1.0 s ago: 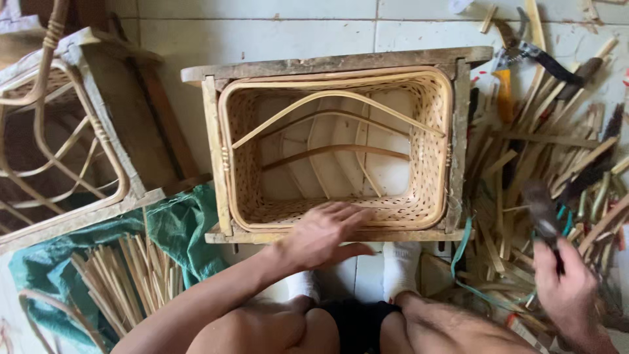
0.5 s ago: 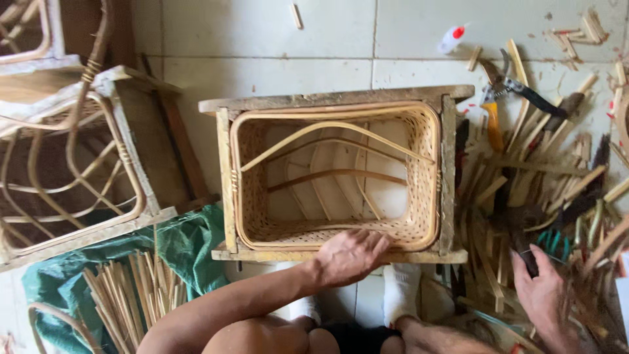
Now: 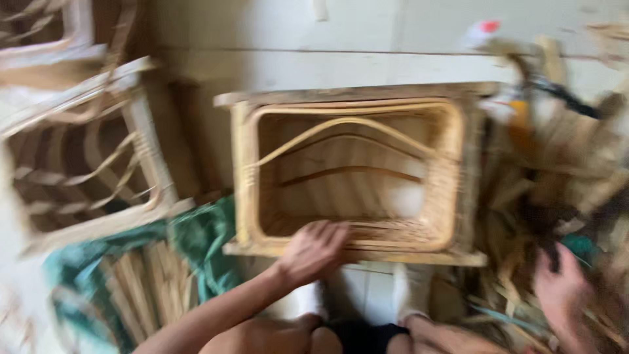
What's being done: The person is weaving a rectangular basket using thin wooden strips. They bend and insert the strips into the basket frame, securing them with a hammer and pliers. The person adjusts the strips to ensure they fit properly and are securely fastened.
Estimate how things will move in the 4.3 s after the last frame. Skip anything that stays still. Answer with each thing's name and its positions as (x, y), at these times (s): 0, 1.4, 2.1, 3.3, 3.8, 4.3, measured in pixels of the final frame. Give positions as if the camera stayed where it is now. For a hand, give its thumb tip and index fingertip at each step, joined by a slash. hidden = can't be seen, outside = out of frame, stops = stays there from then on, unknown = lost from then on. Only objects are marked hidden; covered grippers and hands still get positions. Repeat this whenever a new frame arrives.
dark metal hand tool: (545, 239) hidden (507, 268) stops
thin wooden strip: hidden hidden (355, 167) (342, 161) (326, 161) (335, 168)
left hand: (352, 262)/(348, 227) (256, 207)/(219, 191) (228, 202)/(208, 184) (227, 206)/(212, 182) (233, 201)/(192, 178) (326, 274)/(316, 226)
right hand: (540, 254)/(558, 248) (269, 217)/(267, 209) (234, 169)/(218, 156) (245, 190)/(237, 183) (260, 181)/(255, 168) (512, 188)/(518, 200)

